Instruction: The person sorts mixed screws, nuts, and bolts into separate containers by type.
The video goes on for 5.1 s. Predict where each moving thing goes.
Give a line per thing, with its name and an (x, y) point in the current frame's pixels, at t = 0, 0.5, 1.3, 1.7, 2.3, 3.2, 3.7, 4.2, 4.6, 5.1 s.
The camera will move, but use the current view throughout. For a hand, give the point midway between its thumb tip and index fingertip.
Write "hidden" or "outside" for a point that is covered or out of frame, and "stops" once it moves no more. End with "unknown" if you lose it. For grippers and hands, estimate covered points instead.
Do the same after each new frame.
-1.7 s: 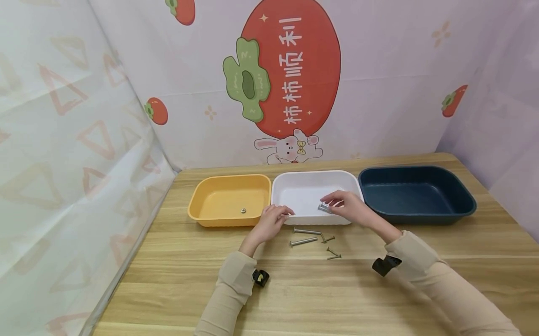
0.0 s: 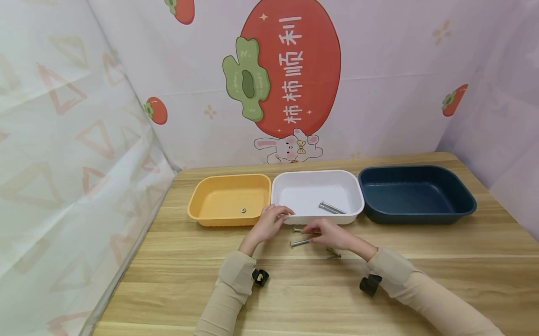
long silver bolt: (303, 242) (302, 242) (304, 246) (304, 245) (307, 239) (315, 229) (319, 221) (326, 210) (331, 204) (335, 200)
right hand: (307, 238) (305, 243) (306, 247) (306, 246) (310, 241) (317, 231) (323, 222) (331, 213) (337, 206) (340, 202)

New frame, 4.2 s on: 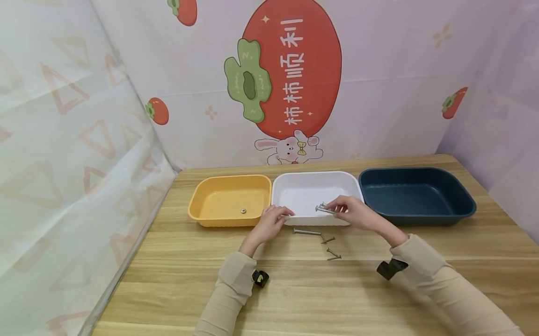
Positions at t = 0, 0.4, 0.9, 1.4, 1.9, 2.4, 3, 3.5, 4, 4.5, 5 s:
long silver bolt: (327, 211) (332, 205) (335, 201) (336, 198) (342, 204) stops
right hand: (331, 214) (337, 207) (340, 203) (340, 200) (336, 197) (328, 207) (319, 224) (314, 231) (309, 234) (308, 234) (310, 239)

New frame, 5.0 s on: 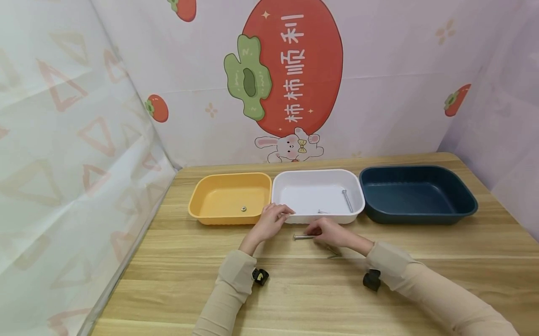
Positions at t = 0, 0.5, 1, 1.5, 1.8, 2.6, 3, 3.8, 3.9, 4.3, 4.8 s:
long silver bolt: (307, 237) (306, 242) (306, 243) (309, 240) (310, 238) (317, 226) (323, 215) (330, 204) (330, 203) (333, 201) (334, 200)
right hand: (310, 238) (309, 243) (308, 244) (311, 243) (314, 239) (322, 230) (327, 219) (334, 207) (335, 206) (337, 203) (337, 202)

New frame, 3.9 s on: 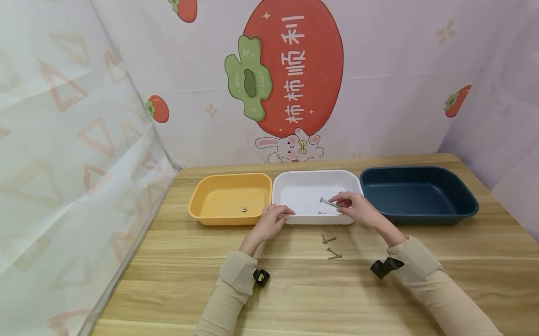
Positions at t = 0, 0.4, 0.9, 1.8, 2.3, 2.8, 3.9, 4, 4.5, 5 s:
left hand: (292, 217) (293, 217) (293, 216) (298, 214) (315, 223) (328, 235) (339, 255) stops
right hand: (336, 207) (338, 204) (338, 203) (348, 201) (363, 202) (388, 205) (425, 213) (426, 214) (429, 216) (430, 216)

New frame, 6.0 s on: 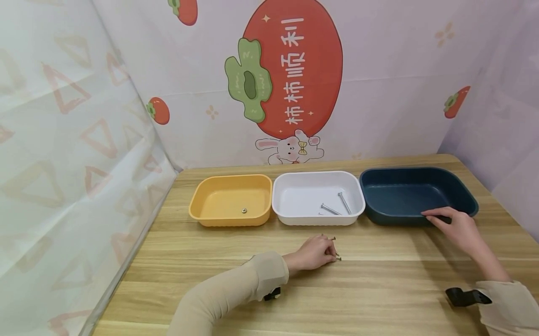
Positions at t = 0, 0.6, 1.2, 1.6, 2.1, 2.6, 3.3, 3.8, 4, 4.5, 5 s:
small brass screw: (337, 259) (349, 254) (365, 239) (375, 226) (388, 217) (395, 210) (389, 201) (385, 195) stops
left hand: (337, 261) (348, 256) (364, 241) (374, 231) (386, 220) (394, 212) (392, 207) (386, 217) (383, 222) (371, 230) (357, 238)

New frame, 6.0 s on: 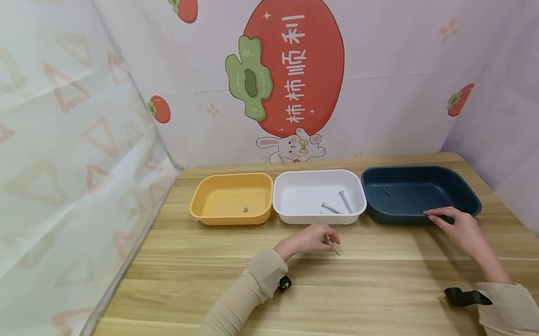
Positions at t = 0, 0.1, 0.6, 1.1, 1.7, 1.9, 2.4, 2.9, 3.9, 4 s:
small brass screw: (335, 249) (335, 249) (335, 250) (335, 253) (336, 252) (336, 252) (339, 249) (345, 243) (370, 232) (373, 230)
left hand: (337, 248) (337, 249) (336, 251) (335, 253) (336, 253) (336, 253) (340, 251) (345, 244) (372, 232) (374, 231)

